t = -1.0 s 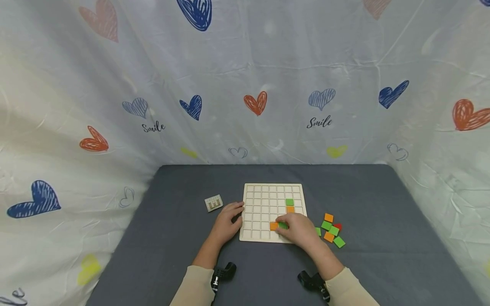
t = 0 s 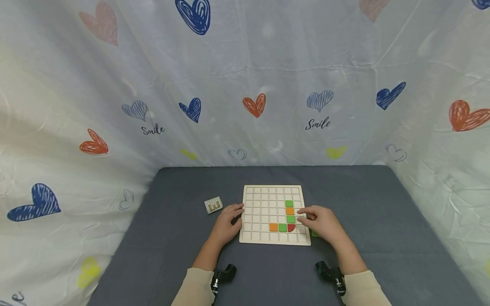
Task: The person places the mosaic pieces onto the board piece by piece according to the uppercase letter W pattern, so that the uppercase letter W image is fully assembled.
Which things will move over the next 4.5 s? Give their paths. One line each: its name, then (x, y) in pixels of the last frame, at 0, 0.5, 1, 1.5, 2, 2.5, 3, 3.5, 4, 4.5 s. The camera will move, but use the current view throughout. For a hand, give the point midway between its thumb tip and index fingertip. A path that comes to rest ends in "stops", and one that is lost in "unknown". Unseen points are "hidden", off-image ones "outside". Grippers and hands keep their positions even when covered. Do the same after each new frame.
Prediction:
green square tile: (326, 226) (326, 226) (326, 226) (326, 228) (324, 223) (304, 215) (283, 213) (274, 217) stops
right hand: (296, 217) (320, 227) (325, 226) (326, 232) (324, 226) (304, 217) (283, 215) (272, 218) (271, 219) (280, 212)

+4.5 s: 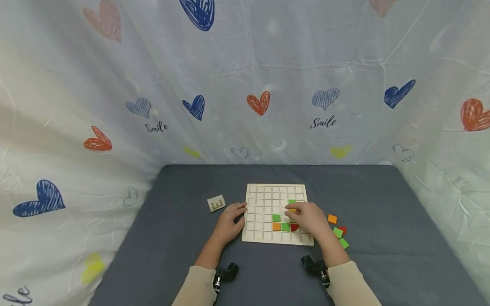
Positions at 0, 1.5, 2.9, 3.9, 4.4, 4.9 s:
orange square tile: (332, 218) (331, 215) (282, 206) (275, 210) stops
right hand: (283, 212) (332, 218) (282, 207) (274, 209) (276, 212) (302, 217)

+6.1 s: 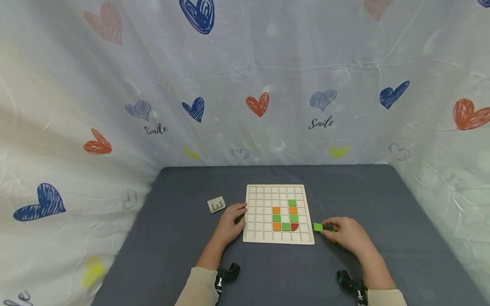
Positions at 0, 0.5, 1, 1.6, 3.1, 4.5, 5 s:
green square tile: (318, 227) (299, 216) (281, 218) (267, 224) stops
red quarter-circle tile: (343, 228) (343, 228) (343, 228) (343, 228) hidden (334, 219) (333, 219)
right hand: (319, 230) (301, 218) (282, 220) (268, 226) (329, 217) (338, 228) (334, 219)

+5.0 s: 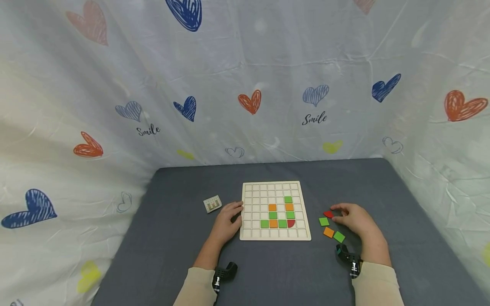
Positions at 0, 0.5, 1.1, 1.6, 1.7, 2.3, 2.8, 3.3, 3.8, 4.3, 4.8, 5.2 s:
red quarter-circle tile: (328, 214) (329, 214) (311, 206) (281, 211) (278, 212) (261, 215) (256, 222) stops
right hand: (330, 214) (329, 215) (309, 209) (281, 214) (277, 215) (260, 218) (254, 225) (253, 225) (253, 225) (274, 213) (315, 208) (325, 221)

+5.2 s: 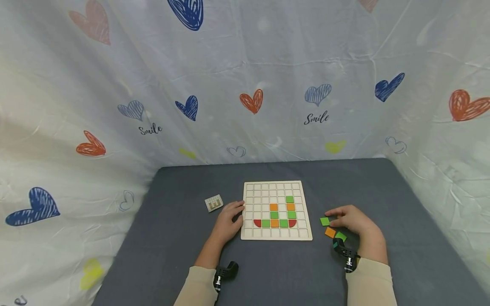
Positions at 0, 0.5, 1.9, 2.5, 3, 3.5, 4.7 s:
green square tile: (325, 221) (321, 218) (277, 199) (261, 209) (257, 214) stops
right hand: (327, 221) (322, 218) (277, 201) (261, 210) (257, 214) (257, 215) (304, 224)

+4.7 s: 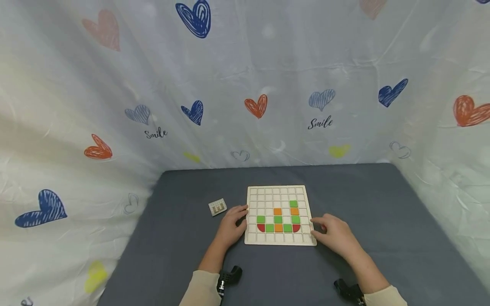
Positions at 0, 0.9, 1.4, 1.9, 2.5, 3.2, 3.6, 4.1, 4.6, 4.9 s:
orange square tile: hidden (333, 237) (312, 222) (289, 212) (267, 207) (261, 212) stops
right hand: (309, 228) (332, 241) (312, 226) (289, 214) (266, 209) (259, 213) (259, 212) (258, 211) (259, 212) (271, 210)

